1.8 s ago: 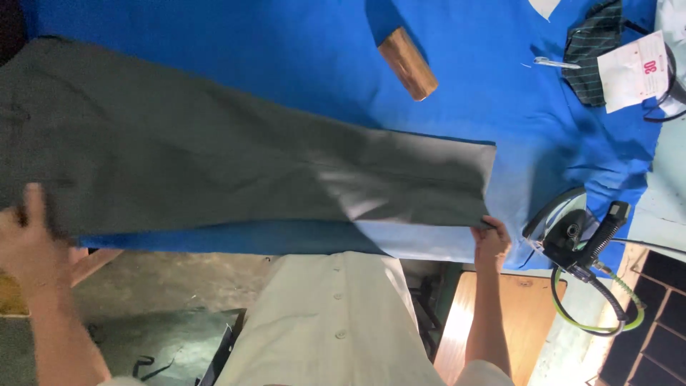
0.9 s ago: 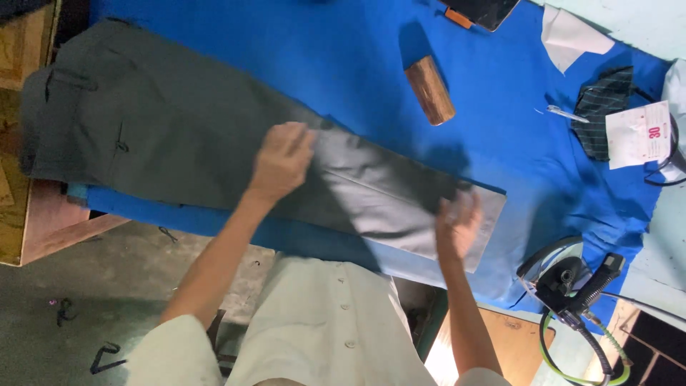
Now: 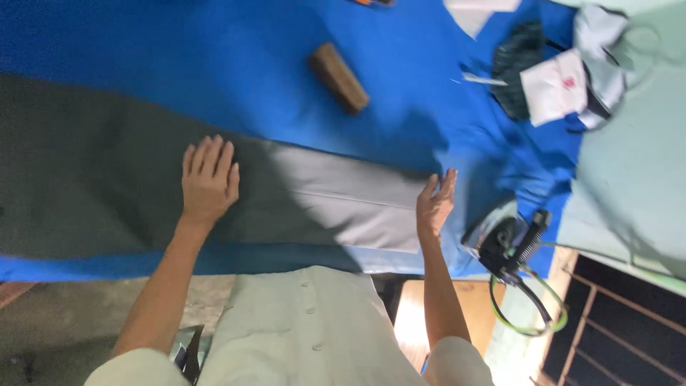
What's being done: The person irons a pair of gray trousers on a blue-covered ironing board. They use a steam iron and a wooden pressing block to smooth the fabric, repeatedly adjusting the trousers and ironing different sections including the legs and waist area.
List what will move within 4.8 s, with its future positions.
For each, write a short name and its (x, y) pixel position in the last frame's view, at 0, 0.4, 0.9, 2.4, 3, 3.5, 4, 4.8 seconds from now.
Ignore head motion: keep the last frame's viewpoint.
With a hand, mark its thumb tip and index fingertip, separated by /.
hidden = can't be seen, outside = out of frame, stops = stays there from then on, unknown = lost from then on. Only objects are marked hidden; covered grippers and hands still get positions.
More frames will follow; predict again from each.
steam iron: (504, 242) (504, 242) (504, 237) (414, 179) (392, 174) (316, 159) (314, 154) (429, 161)
wooden pressing block: (340, 78) (340, 78) (340, 78) (340, 78) (340, 78) (340, 78) (346, 81) (352, 163)
left hand: (243, 167)/(237, 145) (420, 203)/(423, 199) (405, 185)/(415, 183) (355, 105)/(368, 87) (280, 158)/(278, 132) (248, 106)/(249, 89) (338, 87)/(361, 65) (362, 173)/(367, 146)
right hand: (434, 177)/(449, 167) (538, 211)/(577, 226) (519, 217)/(516, 232) (413, 191)/(423, 181) (385, 186)/(396, 178) (291, 180)/(321, 166) (285, 166)/(321, 168) (426, 174)/(430, 165)

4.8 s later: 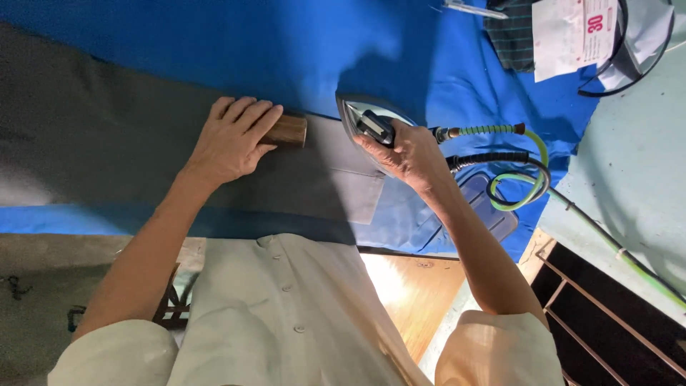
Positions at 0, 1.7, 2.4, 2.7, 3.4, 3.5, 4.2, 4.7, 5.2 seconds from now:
gray trousers: (123, 139) (123, 139) (123, 139) (72, 124) (95, 119) (84, 124) (23, 133) outside outside
steam iron: (377, 131) (378, 182) (166, 157) (166, 157) (166, 157) (166, 157) (166, 157) (163, 133) (120, 120)
wooden pressing block: (270, 129) (352, 150) stops
left hand: (282, 142)/(285, 108) (183, 143)/(169, 114) outside outside outside outside outside outside outside
right hand: (368, 148)/(375, 137) (392, 168)/(401, 208) outside/(85, 57) outside outside outside outside (94, 130)/(166, 100) (46, 139)/(96, 131)

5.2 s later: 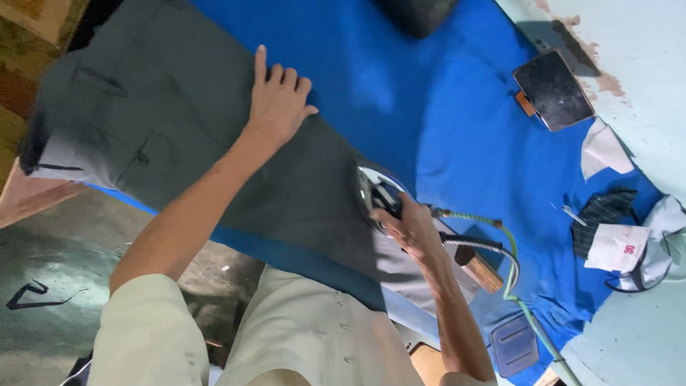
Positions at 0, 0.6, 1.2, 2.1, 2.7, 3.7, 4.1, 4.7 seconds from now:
steam iron: (388, 204) (333, 133) (353, 164) (352, 187) (355, 168) (429, 251) (352, 245) (375, 287)
wooden pressing block: (479, 269) (479, 269) (479, 269) (363, 253) (261, 239) (349, 142) stops
right hand: (373, 211)/(388, 211) (307, 128)/(335, 139) (323, 156)/(347, 161) (326, 155)/(359, 168) (329, 141)/(354, 153) (411, 257)/(429, 250) (322, 240)/(352, 225) (355, 267)/(379, 260)

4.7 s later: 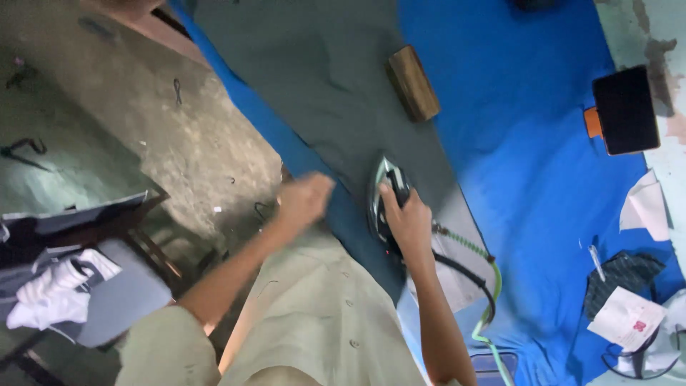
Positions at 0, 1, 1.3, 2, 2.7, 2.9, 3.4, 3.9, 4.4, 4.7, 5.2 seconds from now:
gray trousers: (332, 91) (332, 91) (321, 76) (315, 67) (318, 39) (319, 44) (324, 62) (317, 59) (327, 62) stops
steam iron: (391, 209) (374, 205) (348, 167) (356, 196) (356, 196) (356, 196) (370, 211) (346, 132) (286, 97) (291, 117) (293, 88)
left hand: (334, 189)/(330, 194) (305, 131)/(314, 109) (254, 96)/(261, 85) (201, 33)/(208, 20) outside (241, 22)/(243, 41) (249, 43)/(236, 59) (239, 26)/(232, 45) (216, 2)/(216, 19) outside outside
right hand: (378, 184)/(398, 200) (352, 221)/(377, 221) (328, 174)/(359, 179) (344, 144)/(352, 130) (266, 88)/(291, 62) (277, 102)/(289, 85) (355, 202)/(379, 214) (321, 125)/(348, 134) (253, 97)/(289, 100) (254, 113)/(293, 118) (250, 82)/(290, 96)

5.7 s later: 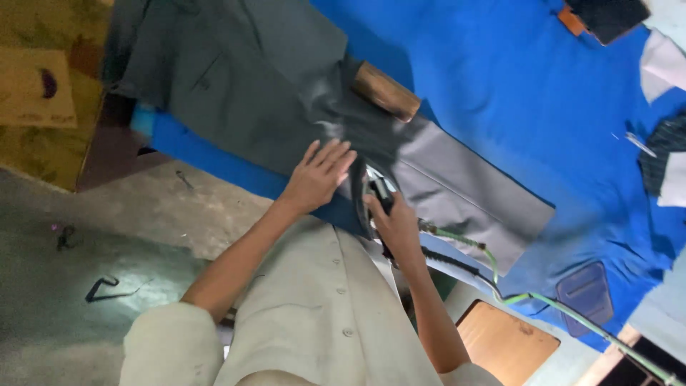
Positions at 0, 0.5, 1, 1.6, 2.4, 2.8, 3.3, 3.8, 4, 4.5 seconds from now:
steam iron: (378, 204) (363, 176) (325, 161) (318, 169) (334, 173) (299, 183) (306, 196) (351, 196) (323, 178) (290, 166)
left hand: (344, 173)/(352, 153) (307, 167)/(308, 141) (298, 107)/(306, 100) (400, 112)/(426, 85) (351, 83)/(359, 64) (140, 111)/(115, 92) (210, 119)/(208, 102) (248, 186)/(247, 165) (248, 182)/(245, 165) (303, 77)/(309, 62)
right hand: (358, 201)/(382, 201) (333, 175)/(355, 179) (298, 154)/(323, 166) (284, 160)/(311, 177) (309, 182)/(338, 188) (269, 208)/(300, 189) (279, 219)/(310, 198) (325, 207)/(357, 193) (298, 197)/(329, 178) (253, 182)/(287, 176)

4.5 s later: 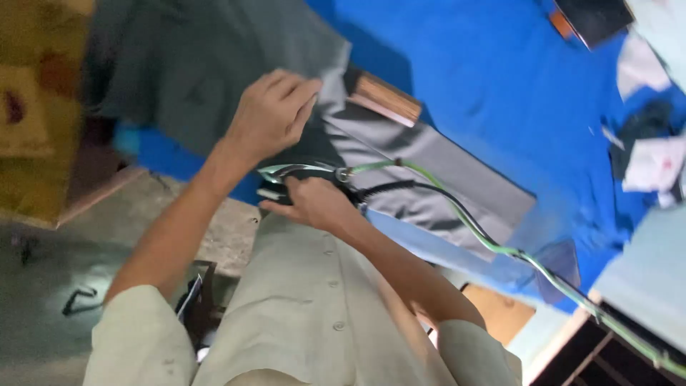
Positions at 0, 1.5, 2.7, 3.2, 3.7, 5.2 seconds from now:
gray trousers: (311, 123) (311, 123) (303, 127) (314, 126) (329, 135) (326, 128)
steam iron: (300, 186) (513, 252) (485, 254) (485, 254) (485, 254) (376, 194)
wooden pressing block: (384, 99) (330, 186) (458, 159) stops
left hand: (315, 100)/(322, 84) (360, 208)/(364, 182) (201, 146)/(205, 145) (209, 129)/(199, 156) (227, 141)/(203, 136) (287, 151)/(273, 154)
right hand: (265, 208)/(297, 196) (502, 252)/(508, 249) (325, 74)/(309, 21) unknown

